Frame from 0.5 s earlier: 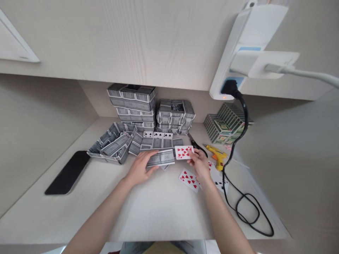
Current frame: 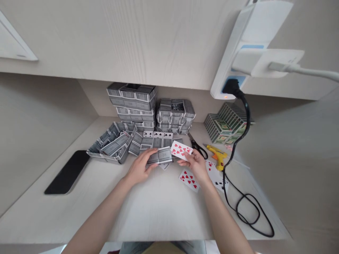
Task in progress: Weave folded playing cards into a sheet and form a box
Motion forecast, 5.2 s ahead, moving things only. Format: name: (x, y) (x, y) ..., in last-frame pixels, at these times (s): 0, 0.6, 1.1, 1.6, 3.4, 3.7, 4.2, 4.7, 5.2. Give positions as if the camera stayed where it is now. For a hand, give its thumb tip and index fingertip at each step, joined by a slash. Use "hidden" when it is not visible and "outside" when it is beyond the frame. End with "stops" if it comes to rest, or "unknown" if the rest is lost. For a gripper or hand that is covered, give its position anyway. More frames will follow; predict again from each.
grey folded card strip: (159, 156) (159, 155) (161, 158) (163, 161) (143, 147) (148, 148) (155, 152) (160, 160) (166, 164)
red hearts playing card: (182, 150) (182, 150) (180, 158) (179, 160) (156, 136) (161, 141) (168, 148) (173, 157) hidden
small folded grey card: hidden hidden hidden hidden hidden (177, 149) (182, 153) (183, 158) (180, 164)
left hand: (156, 164)/(157, 152) (155, 162)/(157, 150) (155, 164)/(160, 152) (157, 167)/(163, 156) (147, 153)/(140, 142) (150, 155)/(145, 143) (155, 159)/(152, 147) (159, 167)/(159, 153) (161, 171)/(160, 156)
right hand: (186, 153)/(187, 152) (186, 152)/(187, 153) (183, 159)/(186, 163) (179, 159)/(181, 162) (156, 148)/(154, 135) (174, 157)/(176, 143) (179, 161)/(182, 147) (177, 167)/(180, 149) (175, 174)/(175, 157)

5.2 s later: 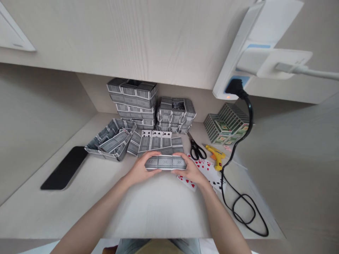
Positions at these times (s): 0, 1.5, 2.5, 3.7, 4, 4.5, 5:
grey folded card strip: (165, 163) (166, 162) (165, 156) (167, 159) (174, 148) (182, 142) (199, 143)
woven playing card sheet: (156, 143) (156, 143) (156, 143) (156, 143) (156, 143) (155, 146) (159, 152)
left hand: (159, 169)/(159, 155) (161, 171)/(165, 161) (155, 161)/(155, 150) (159, 167)/(162, 156) (152, 156)/(153, 146) (155, 163)/(159, 162) (147, 163)/(155, 164)
right hand: (174, 173)/(174, 156) (173, 171)/(175, 152) (179, 157)/(179, 156) (178, 158)/(181, 151) (188, 152)/(191, 154) (184, 157)/(184, 149) (197, 151)/(198, 145)

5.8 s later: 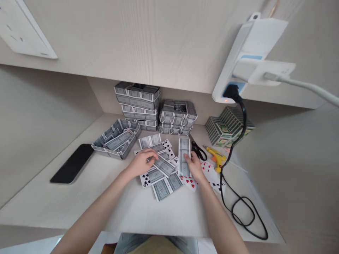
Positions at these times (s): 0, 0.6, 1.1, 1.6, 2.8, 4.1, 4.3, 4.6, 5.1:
grey folded card strip: (184, 157) (180, 162) (183, 159) (182, 161) (179, 159) stops
woven playing card sheet: (158, 167) (154, 164) (153, 164) stops
grey folded card strip: (162, 164) (155, 159) (153, 159) stops
left hand: (153, 158)/(158, 159) (170, 157)/(169, 148) (169, 160)/(169, 150) (170, 166)/(170, 152) stops
right hand: (185, 155)/(186, 155) (180, 159)/(181, 156) (188, 154)/(187, 155) (183, 155)/(183, 151) (179, 153)/(178, 145) (178, 155)/(179, 144) (177, 155)/(179, 144) (177, 156)/(179, 145) (176, 160)/(182, 146)

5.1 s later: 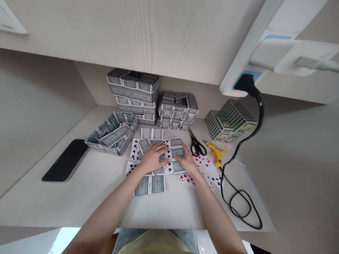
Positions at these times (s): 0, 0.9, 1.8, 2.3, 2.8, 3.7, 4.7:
left hand: (169, 160)/(170, 149) (170, 163)/(171, 151) (165, 154)/(166, 145) stops

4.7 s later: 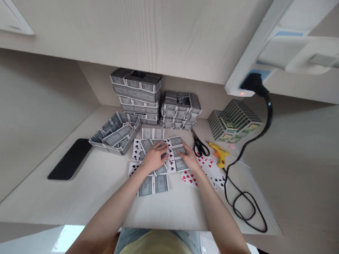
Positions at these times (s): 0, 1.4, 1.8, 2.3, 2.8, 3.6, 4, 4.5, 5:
grey folded card strip: (179, 154) (179, 154) (179, 154) (179, 153) (178, 152) (177, 153) (176, 154) (175, 155) (171, 158)
left hand: (168, 155)/(170, 148) (171, 169)/(168, 161) (172, 163)/(169, 161) (171, 159)/(169, 160) (171, 158)/(168, 160) (164, 150)/(162, 142) (161, 148)/(163, 143) stops
right hand: (179, 152)/(181, 139) (177, 153)/(180, 140) (177, 154)/(179, 140) (175, 158)/(180, 139) (174, 157)/(181, 141) (174, 143)/(178, 136) (174, 140)/(176, 134) (175, 140)/(178, 135) (169, 140)/(173, 135)

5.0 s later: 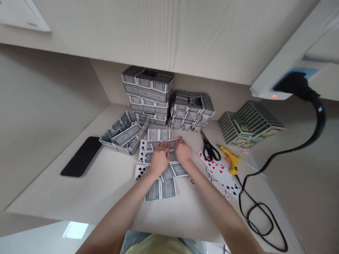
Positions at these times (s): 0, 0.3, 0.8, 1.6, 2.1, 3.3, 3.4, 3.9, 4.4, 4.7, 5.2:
grey folded card strip: (179, 159) (180, 158) (188, 159) (187, 160) (196, 159) stops
woven playing card sheet: (159, 161) (159, 161) (169, 160) (170, 161) (178, 159) stops
grey folded card strip: (164, 165) (164, 165) (174, 169) (165, 166) (165, 163) (165, 169) (164, 166) (145, 156) (146, 161) (149, 165) (149, 165)
left hand: (168, 151)/(172, 146) (170, 150)/(173, 148) (177, 155)/(177, 146) (172, 156)/(171, 142) (168, 152)/(161, 139) (148, 135)/(163, 138) (150, 137)/(164, 140) (148, 145)/(145, 140) (147, 150)/(145, 141) (161, 145)/(160, 143) (166, 144)/(163, 147)
right hand: (177, 141)/(182, 136) (177, 144)/(182, 136) (184, 147)/(186, 143) (187, 148)/(186, 149) (196, 151)/(194, 152) (165, 158)/(166, 160) (166, 156)/(167, 158) (169, 154)/(164, 154) (168, 156)/(165, 149) (168, 157)/(172, 143) (169, 156)/(169, 146)

